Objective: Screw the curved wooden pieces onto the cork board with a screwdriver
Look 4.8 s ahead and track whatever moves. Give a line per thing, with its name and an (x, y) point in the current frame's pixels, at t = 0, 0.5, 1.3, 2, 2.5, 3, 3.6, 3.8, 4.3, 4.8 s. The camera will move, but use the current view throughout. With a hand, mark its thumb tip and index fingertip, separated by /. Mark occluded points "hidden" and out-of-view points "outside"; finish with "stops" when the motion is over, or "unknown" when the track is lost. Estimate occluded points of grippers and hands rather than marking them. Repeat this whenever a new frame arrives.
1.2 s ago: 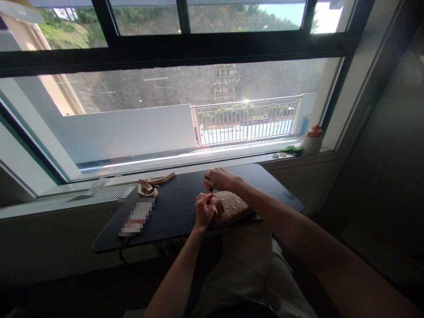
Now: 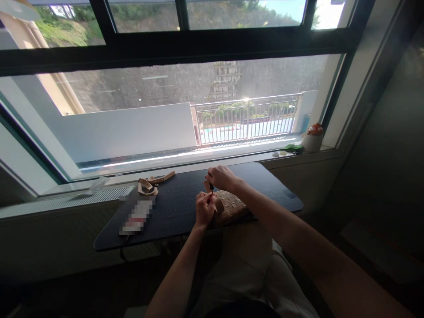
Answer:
left hand: (213, 195)/(216, 197) (213, 195)/(216, 197) (213, 195)/(217, 196) (213, 195)/(217, 197) (213, 195)/(217, 196) (213, 195)/(216, 198) (213, 195)/(217, 197) (213, 195)/(216, 198) (212, 195)/(215, 196) (205, 195)/(207, 189)

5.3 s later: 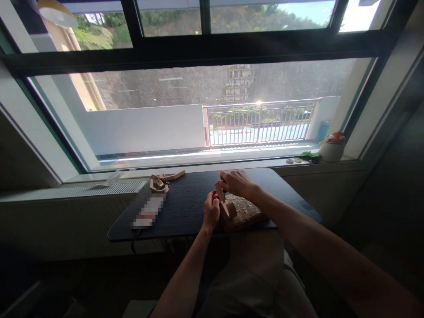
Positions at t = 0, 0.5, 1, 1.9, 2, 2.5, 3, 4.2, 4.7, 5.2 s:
cork board with curved wooden piece: (242, 211) (238, 212) (240, 210) (245, 208) (246, 208) (246, 197) (245, 187) (227, 181) stops
black-handled screwdriver: (224, 188) (223, 192) (223, 192) (230, 186) (237, 177) (259, 186) (266, 188) (249, 209) (248, 211) (248, 215)
left hand: (217, 199)/(219, 191) (217, 200)/(219, 192) (218, 201)/(218, 192) (216, 201)/(216, 193) (215, 202)/(213, 197) (226, 194)/(218, 185) (228, 196)/(223, 185) (227, 198)/(224, 197) (225, 198)/(224, 194) (224, 200)/(222, 195)
right hand: (219, 183)/(224, 181) (219, 178)/(222, 179) (217, 181)/(222, 183) (227, 176)/(233, 181) (238, 171)/(242, 177) (266, 185)/(262, 186) (274, 189)/(272, 188) (249, 211)/(246, 206) (248, 216)/(244, 209) (249, 218)/(244, 211)

